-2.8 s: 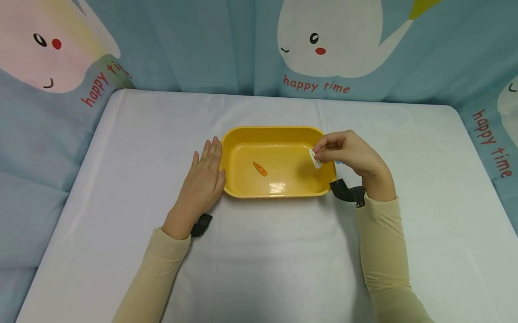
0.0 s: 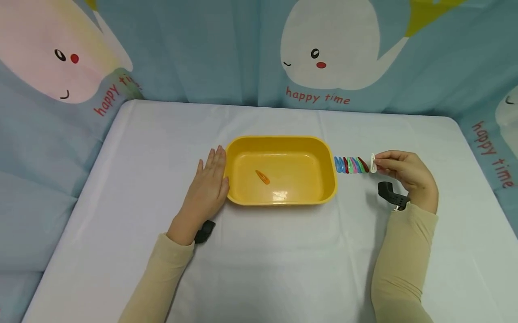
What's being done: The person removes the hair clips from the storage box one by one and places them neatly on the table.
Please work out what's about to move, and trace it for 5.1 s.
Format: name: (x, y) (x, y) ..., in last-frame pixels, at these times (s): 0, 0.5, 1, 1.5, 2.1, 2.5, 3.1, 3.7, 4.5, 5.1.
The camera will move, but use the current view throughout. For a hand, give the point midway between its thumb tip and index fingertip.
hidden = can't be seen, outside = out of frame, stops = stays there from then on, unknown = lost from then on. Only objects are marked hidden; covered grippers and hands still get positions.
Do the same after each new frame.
right hand: (373, 161) (370, 160) (365, 160) (365, 158) (367, 157) (369, 156) (363, 150) (351, 144) (323, 148) (293, 151)

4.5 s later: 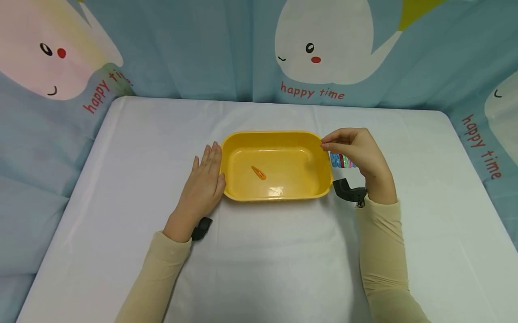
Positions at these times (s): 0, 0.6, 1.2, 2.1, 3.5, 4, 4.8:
orange hair clip: (259, 173) (259, 173) (259, 173) (258, 173) (261, 171) (270, 164) (292, 160)
right hand: (319, 143) (289, 146) (265, 153) (253, 165) (255, 169) (267, 163) (291, 158)

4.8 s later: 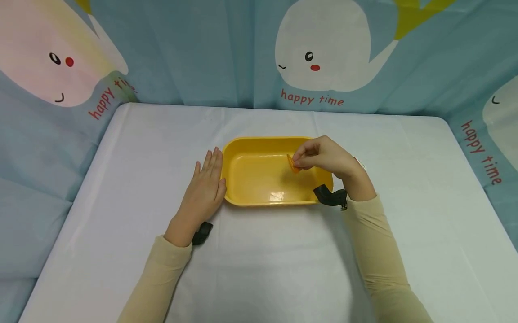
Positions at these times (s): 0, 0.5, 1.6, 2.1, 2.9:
orange hair clip: (292, 164) (311, 164) (331, 162) (333, 165) (360, 162)
right hand: (291, 163) (309, 162) (330, 162) (332, 163) (359, 161)

